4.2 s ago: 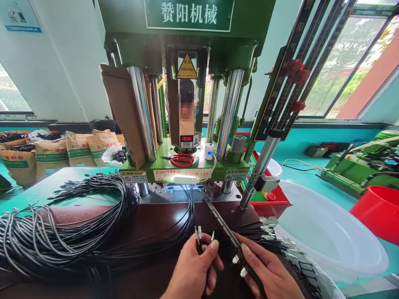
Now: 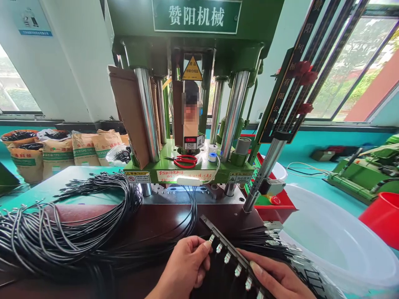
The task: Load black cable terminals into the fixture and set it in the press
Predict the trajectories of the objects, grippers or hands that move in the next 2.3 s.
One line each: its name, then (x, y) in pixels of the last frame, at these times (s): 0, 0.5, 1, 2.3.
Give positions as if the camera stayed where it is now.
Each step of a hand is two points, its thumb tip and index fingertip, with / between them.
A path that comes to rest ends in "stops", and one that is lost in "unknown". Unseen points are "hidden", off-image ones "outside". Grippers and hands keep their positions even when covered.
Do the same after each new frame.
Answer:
black metal fixture bar: hidden hidden (235, 239) (216, 210)
black cables with bare metal terminals: (223, 272) (222, 274) (219, 259) (212, 223)
bunch of molded black cables: (192, 216) (192, 216) (192, 216) (185, 207)
left hand: (214, 238)/(210, 252) (213, 239)/(208, 252) (200, 225)/(196, 238) (201, 200)/(193, 204)

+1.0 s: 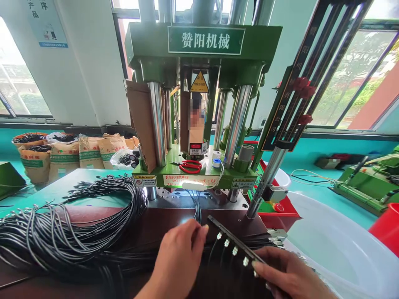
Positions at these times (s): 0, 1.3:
black metal fixture bar: (240, 245) (220, 215)
black cables with bare metal terminals: (224, 264) (216, 229)
left hand: (206, 229)/(202, 242) (205, 205)/(197, 209)
right hand: (250, 259)/(246, 262) (221, 212)/(219, 207)

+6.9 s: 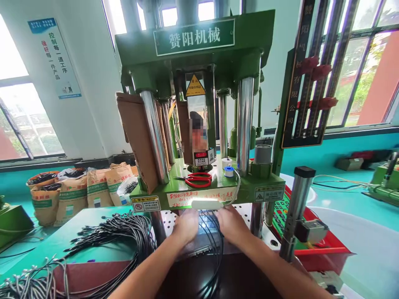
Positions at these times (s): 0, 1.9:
black cables with bare metal terminals: (216, 245) (211, 267)
left hand: (202, 217)/(202, 210) (197, 226)/(203, 212)
right hand: (215, 211)/(213, 211) (197, 218)/(200, 215)

